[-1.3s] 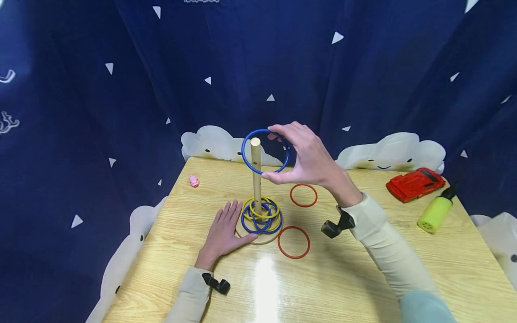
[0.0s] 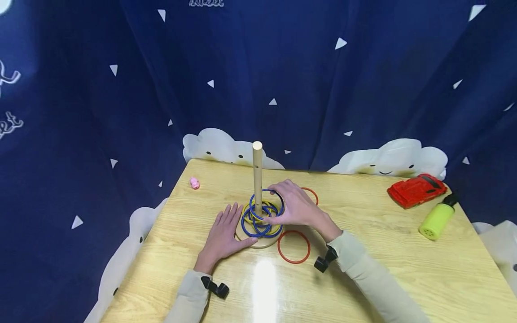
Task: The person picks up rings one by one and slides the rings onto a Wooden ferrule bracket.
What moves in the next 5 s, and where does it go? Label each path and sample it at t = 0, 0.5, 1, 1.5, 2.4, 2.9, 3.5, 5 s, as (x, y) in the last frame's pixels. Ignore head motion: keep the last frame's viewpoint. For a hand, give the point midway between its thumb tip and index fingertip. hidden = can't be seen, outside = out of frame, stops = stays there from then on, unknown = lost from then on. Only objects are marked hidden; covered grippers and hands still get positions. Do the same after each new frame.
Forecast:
red plastic ring: (294, 247) (294, 247) (294, 247) (294, 247) (294, 247) (294, 245) (295, 245) (306, 203)
right hand: (269, 205) (269, 212) (281, 221) (290, 231) (295, 244) (295, 245) (296, 244) (307, 205)

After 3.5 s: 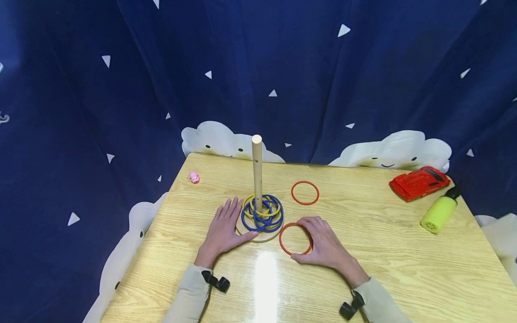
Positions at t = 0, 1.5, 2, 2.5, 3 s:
red plastic ring: (296, 240) (307, 198) (302, 170) (289, 150) (266, 147)
right hand: (296, 239) (308, 200) (304, 172) (291, 151) (269, 149)

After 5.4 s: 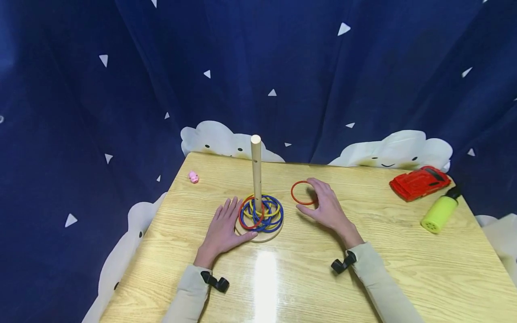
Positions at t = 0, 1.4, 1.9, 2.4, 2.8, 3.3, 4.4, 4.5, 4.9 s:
red plastic ring: (305, 193) (303, 195) (303, 197) (303, 198) (304, 197) (306, 195) (298, 146) (296, 142) (274, 143)
right hand: (304, 194) (306, 197) (306, 200) (306, 200) (307, 200) (309, 198) (305, 149) (301, 145) (282, 145)

